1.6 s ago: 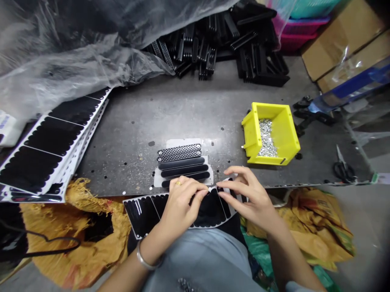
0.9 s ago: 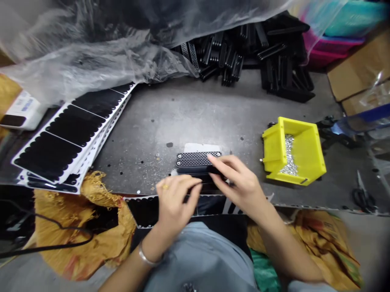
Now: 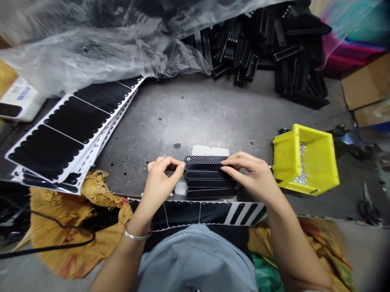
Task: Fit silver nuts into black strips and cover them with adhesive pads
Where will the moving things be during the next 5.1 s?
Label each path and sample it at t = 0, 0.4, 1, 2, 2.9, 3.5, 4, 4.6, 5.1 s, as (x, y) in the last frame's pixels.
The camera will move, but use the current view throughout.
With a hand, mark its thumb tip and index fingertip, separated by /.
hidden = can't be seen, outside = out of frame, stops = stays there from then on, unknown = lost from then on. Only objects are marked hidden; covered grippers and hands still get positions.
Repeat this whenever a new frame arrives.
sheet of black adhesive pads: (200, 213) (200, 213) (216, 222) (205, 217) (205, 217) (205, 217) (205, 217) (199, 214) (180, 214)
bunch of black lattice strips: (209, 176) (209, 176) (209, 176) (209, 176) (209, 176) (238, 186) (212, 173) (209, 169) (209, 169)
black adhesive pad: (205, 166) (208, 166) (213, 167) hidden hidden hidden hidden hidden hidden
black adhesive pad: hidden hidden (249, 230) (191, 160) (207, 158) hidden hidden hidden hidden
left hand: (183, 165)/(183, 170) (181, 165)/(181, 170) (233, 213)/(235, 218) (182, 157)/(188, 158) (185, 156)/(183, 158) (232, 209)/(225, 157) (203, 211)/(175, 150) (246, 220)/(253, 187) (245, 209)/(244, 211)
right hand: (223, 168)/(219, 165) (241, 172)/(233, 167) (253, 219)/(248, 209) (193, 164)/(190, 164) (234, 157)/(229, 154) (240, 218)/(262, 159) (209, 191)/(221, 148) (276, 215)/(265, 207) (260, 215)/(254, 213)

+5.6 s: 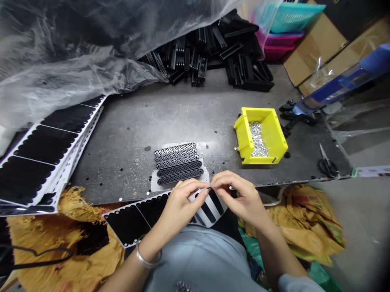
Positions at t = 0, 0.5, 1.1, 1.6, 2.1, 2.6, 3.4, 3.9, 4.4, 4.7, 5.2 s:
sheet of black adhesive pads: (161, 213) (163, 213) (167, 215) (175, 212) (175, 212) (175, 212) (175, 215) (170, 211) stops
black adhesive pad: (217, 203) (222, 197) (223, 201) (180, 185) (177, 183) (182, 180) stops
black adhesive pad: hidden hidden hidden hidden hidden hidden (232, 212) (175, 175) (175, 175) (182, 172) (181, 171)
left hand: (207, 191)/(211, 190) (206, 190)/(214, 188) (203, 193)/(214, 187) (167, 186)/(169, 185) (156, 182)/(160, 186) (158, 182)/(160, 187) (209, 203)/(216, 200) (151, 177)/(156, 175) (158, 174)/(159, 180) stops
right hand: (219, 189)/(216, 188) (219, 193)/(215, 181) (225, 198)/(218, 194) (188, 183)/(178, 173) (163, 187)/(162, 184) (196, 175)/(190, 174) (238, 197)/(233, 196) (165, 178)/(161, 177) (169, 177)/(166, 173) (193, 166)/(189, 166) (200, 168)/(194, 163)

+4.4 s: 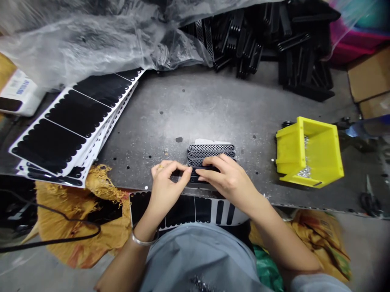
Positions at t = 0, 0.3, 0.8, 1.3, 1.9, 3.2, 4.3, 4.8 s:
sheet of black adhesive pads: (194, 209) (194, 209) (194, 209) (189, 212) (194, 210) (195, 212) (199, 207) (207, 212)
black adhesive pad: (200, 171) (209, 170) stops
black adhesive pad: hidden hidden hidden (246, 230) (199, 164) (213, 161) stops
black adhesive pad: hidden hidden hidden (221, 218) (221, 218) (222, 212) (282, 191) (273, 204)
left hand: (189, 169)/(188, 175) (191, 168)/(188, 175) (190, 168)/(187, 175) (220, 209)/(231, 207) (184, 162)/(188, 164) (209, 202)/(215, 202) (217, 187)/(213, 158) (210, 180)/(239, 165)
right hand: (205, 177)/(200, 171) (232, 171)/(228, 170) (240, 175)/(235, 168) (260, 218)/(257, 218) (199, 168)/(195, 167) (232, 205)/(224, 197) (291, 192)/(291, 183) (277, 191)/(280, 180)

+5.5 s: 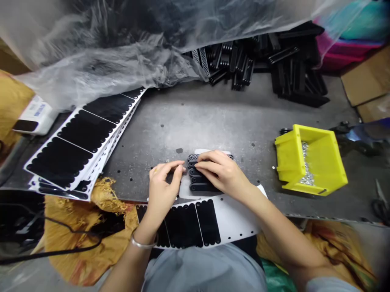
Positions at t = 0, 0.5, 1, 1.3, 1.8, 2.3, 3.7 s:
sheet of black adhesive pads: (199, 223) (199, 223) (199, 223) (199, 223) (204, 225) (208, 225) (203, 221)
black adhesive pad: hidden hidden hidden hidden (220, 226) (222, 223) (196, 158)
left hand: (182, 168)/(185, 165) (189, 163)/(187, 169) (189, 161)/(186, 169) (185, 186)/(185, 185) (206, 206)/(206, 203) (209, 203)/(211, 207) (185, 155)/(190, 156)
right hand: (201, 169)/(195, 169) (207, 168)/(202, 165) (227, 164)/(222, 165) (246, 193)/(240, 189) (218, 214)/(212, 203) (230, 215)/(222, 205) (198, 161)/(194, 161)

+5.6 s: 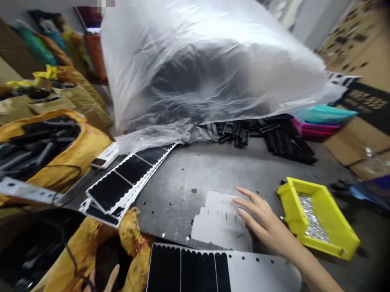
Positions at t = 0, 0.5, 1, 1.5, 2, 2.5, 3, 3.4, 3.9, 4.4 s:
bunch of black lattice strips: hidden hidden hidden (212, 204) (224, 217) (232, 218) (233, 218) (244, 216) (205, 226) (219, 225)
black lattice strip: hidden hidden hidden hidden (195, 215) (186, 225) (214, 236) (217, 239) (217, 239) hidden
right hand: (241, 211)/(233, 201) (208, 128)/(214, 121) (217, 129)/(220, 120) (231, 222)/(214, 213) (243, 232)/(238, 209) (253, 234)/(247, 219) (241, 229)/(241, 204) (256, 222)/(236, 208) (198, 228)/(190, 210) (238, 242)/(235, 209)

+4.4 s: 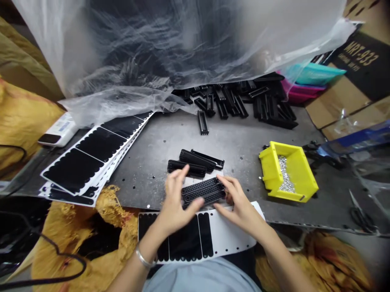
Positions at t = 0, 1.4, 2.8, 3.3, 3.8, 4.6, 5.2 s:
bunch of black lattice strips: (203, 192) (203, 194) (204, 184) stops
pinch of silver nuts: hidden hidden hidden (283, 165) (207, 174) stops
left hand: (197, 195)/(185, 164) (178, 171)/(175, 167) (202, 201)/(203, 161) (205, 201)/(201, 163) (204, 201)/(202, 168) (189, 169)/(185, 171) (190, 170)/(192, 168)
right hand: (220, 203)/(218, 176) (204, 165)/(202, 161) (276, 181)/(269, 174) (282, 168)/(280, 167) (211, 188)/(204, 180) (223, 176)/(218, 175) (222, 177)/(219, 171)

